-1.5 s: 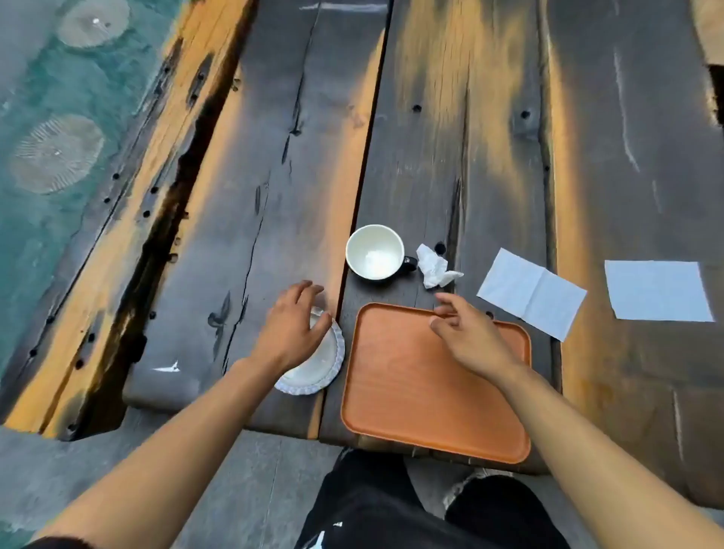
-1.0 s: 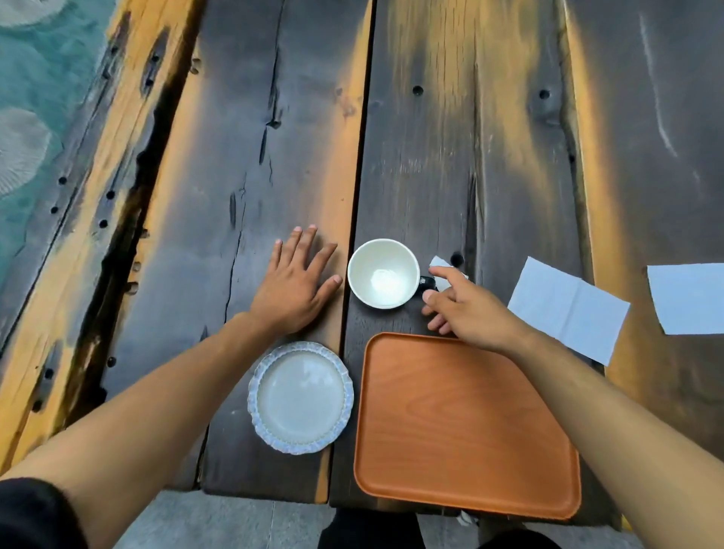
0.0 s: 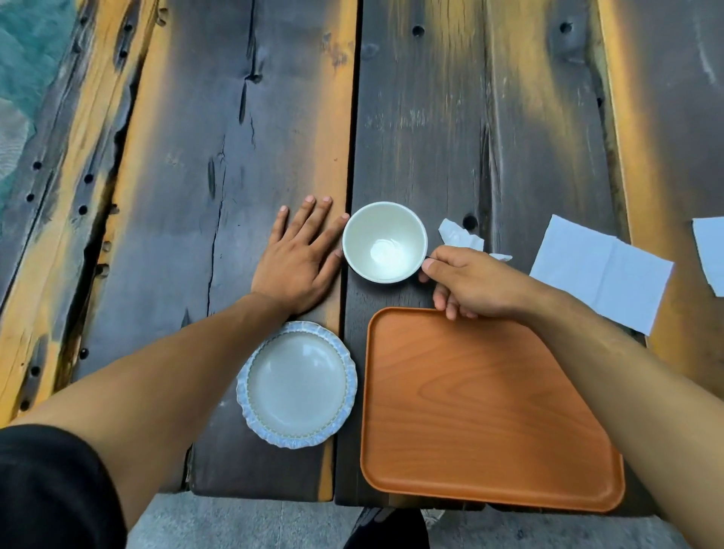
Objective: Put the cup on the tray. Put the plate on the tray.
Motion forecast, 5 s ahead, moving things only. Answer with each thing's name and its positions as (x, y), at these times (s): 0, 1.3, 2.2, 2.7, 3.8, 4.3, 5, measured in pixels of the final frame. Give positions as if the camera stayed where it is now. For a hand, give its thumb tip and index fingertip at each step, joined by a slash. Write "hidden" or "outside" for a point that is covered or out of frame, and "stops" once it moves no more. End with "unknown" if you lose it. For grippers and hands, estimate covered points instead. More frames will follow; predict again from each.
cup with white inside and black handle: (385, 242) (395, 327) (408, 344) (406, 339) stops
right hand: (424, 262)/(426, 285) (445, 337)/(462, 364) (453, 346)/(465, 371) (451, 337)/(461, 359) (464, 394)/(464, 369) (370, 439)/(373, 421) (322, 427)/(327, 414)

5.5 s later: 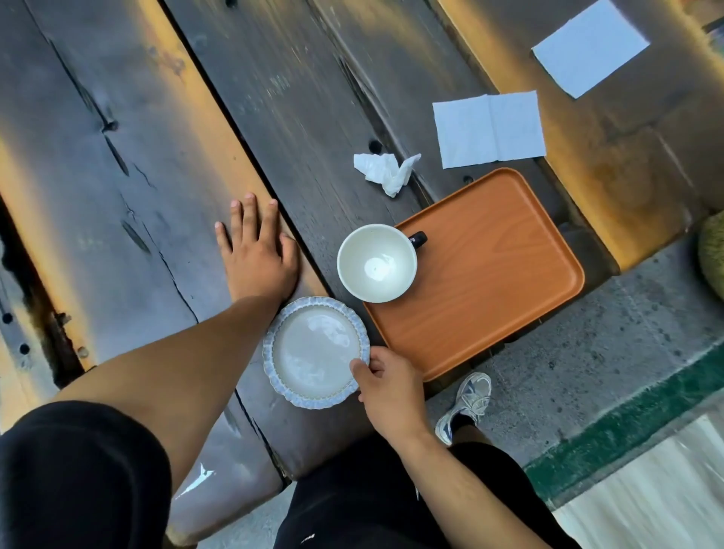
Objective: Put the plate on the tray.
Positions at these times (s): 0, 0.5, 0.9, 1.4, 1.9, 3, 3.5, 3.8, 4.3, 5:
small plate with blue patterned rim: (317, 352) (325, 358) (369, 373) (441, 343) (457, 315) (454, 305) (448, 311) stops
left hand: (279, 236)/(268, 203) (280, 235)/(268, 201) (295, 265)/(271, 237) (334, 326)/(305, 299) (343, 328)/(313, 303) (347, 326)/(311, 303) stops
right hand: (353, 357)/(352, 370) (368, 364)/(366, 372) (422, 373)/(413, 372) (490, 331)/(481, 332) (496, 293)/(492, 295) (486, 283)/(495, 281) (484, 294)/(477, 280) (481, 293)/(476, 270) (482, 280)/(479, 272) (493, 244)/(485, 232)

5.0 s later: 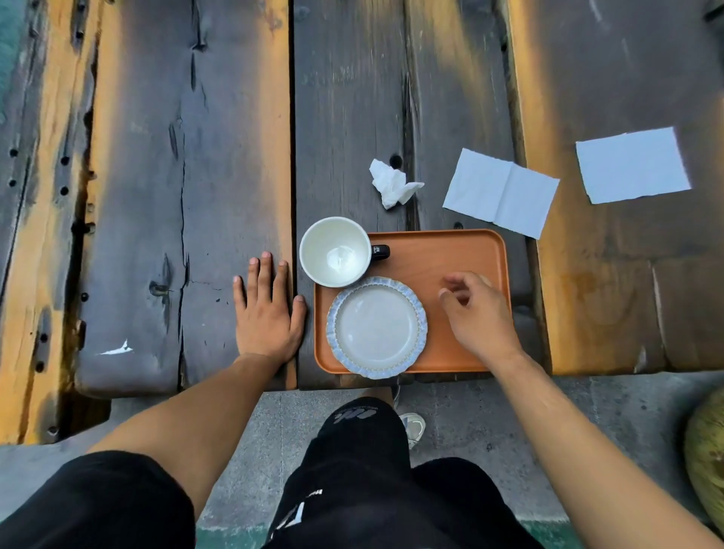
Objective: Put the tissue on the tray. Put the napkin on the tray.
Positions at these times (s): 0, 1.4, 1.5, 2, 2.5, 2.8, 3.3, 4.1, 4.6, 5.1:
crumpled white tissue: (394, 185) (389, 184) (389, 185) (388, 186) (410, 210) (412, 240) (403, 256) (412, 257) stops
left hand: (296, 296)/(278, 263) (362, 175)/(358, 141) (362, 175)/(357, 140) (361, 173)/(357, 138) (360, 174)/(357, 139) (361, 175)/(358, 138) (361, 175)/(358, 139) (412, 165)/(415, 133) (425, 175)/(432, 140) (423, 173)/(432, 140)
right hand: (444, 289)/(446, 277) (390, 195)/(398, 177) (390, 195)/(397, 182) (395, 193)/(397, 186) (420, 223)/(418, 219) (422, 253)/(419, 244) (412, 267)/(411, 255) (504, 194)/(534, 191) (485, 190)/(529, 191) (503, 193)/(529, 189)

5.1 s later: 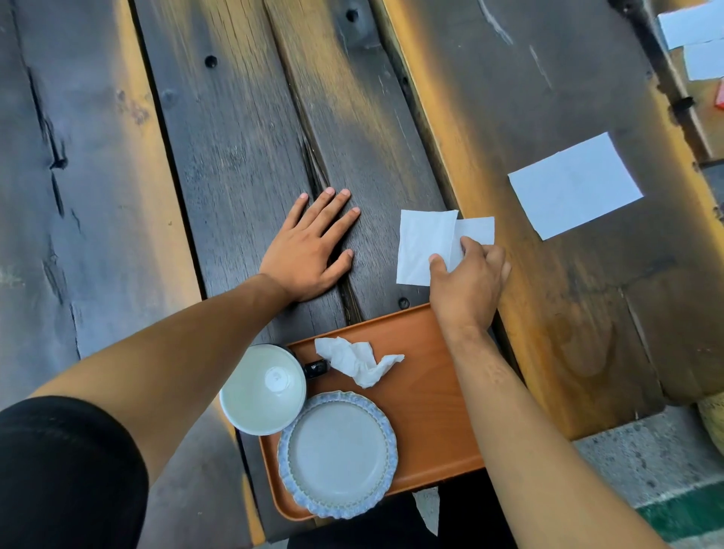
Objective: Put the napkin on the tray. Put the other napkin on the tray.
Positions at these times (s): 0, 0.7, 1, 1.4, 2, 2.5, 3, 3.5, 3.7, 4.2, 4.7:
white napkin with center crease: (445, 247) (457, 248) (461, 249) (444, 299) (448, 448) (436, 426) (431, 413) (435, 427) stops
right hand: (442, 253)/(469, 238) (480, 251)/(473, 247) (483, 249)/(476, 246) (464, 298)/(457, 296) (453, 430)/(444, 430) (437, 402)/(435, 399) (435, 399)/(435, 377) (433, 410)/(431, 379) (436, 414)/(436, 386) (503, 288)/(517, 264) (550, 192)/(604, 167)

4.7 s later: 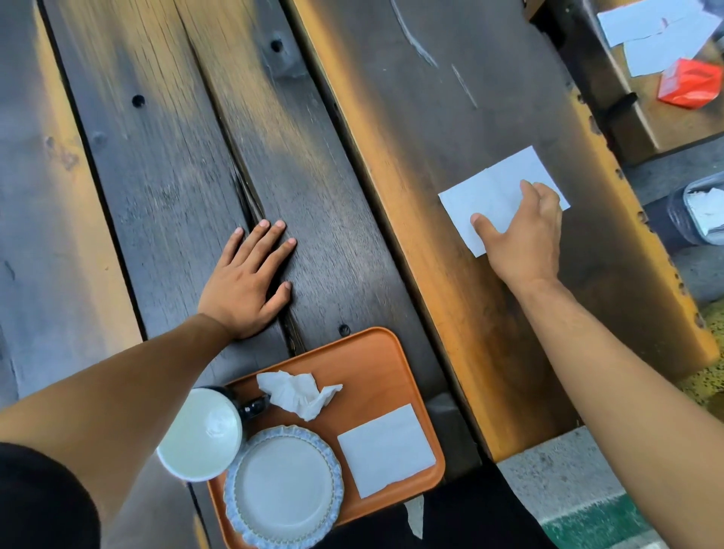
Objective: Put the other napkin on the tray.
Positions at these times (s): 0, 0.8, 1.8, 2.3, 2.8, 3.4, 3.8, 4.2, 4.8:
white paper napkin: (503, 200) (495, 203) (427, 268) (368, 404) (384, 472) (378, 453) (379, 453) (378, 455) (378, 460)
right hand: (478, 211)/(528, 183) (475, 206)/(515, 184) (439, 263)/(434, 261) (392, 398)/(377, 392) (381, 440)/(366, 433) (376, 428)/(364, 403) (378, 429)/(373, 404) (375, 430)/(369, 420) (379, 433)/(380, 430)

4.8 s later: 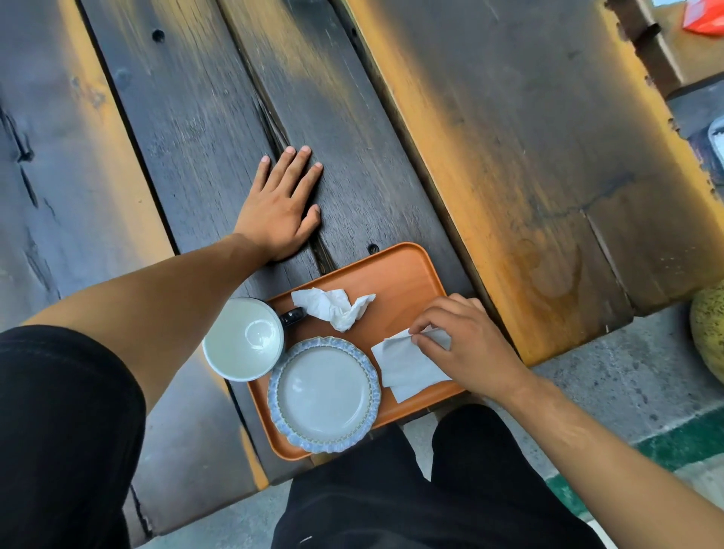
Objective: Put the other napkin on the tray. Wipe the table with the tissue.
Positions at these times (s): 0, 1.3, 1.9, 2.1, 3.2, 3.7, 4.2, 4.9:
white paper napkin: (414, 359) (596, 255) (579, 241) (577, 223) (556, 314) (583, 302) (546, 230) (521, 310)
left hand: (315, 207)/(313, 165) (486, 201)/(493, 158) (481, 200)/(492, 156) stops
right hand: (414, 337)/(414, 334) (621, 239)/(617, 225) (586, 247)/(583, 238) (582, 222)/(577, 213) (571, 319)/(554, 309) (588, 309)/(582, 293) (555, 232)/(549, 215) (537, 312)/(518, 314)

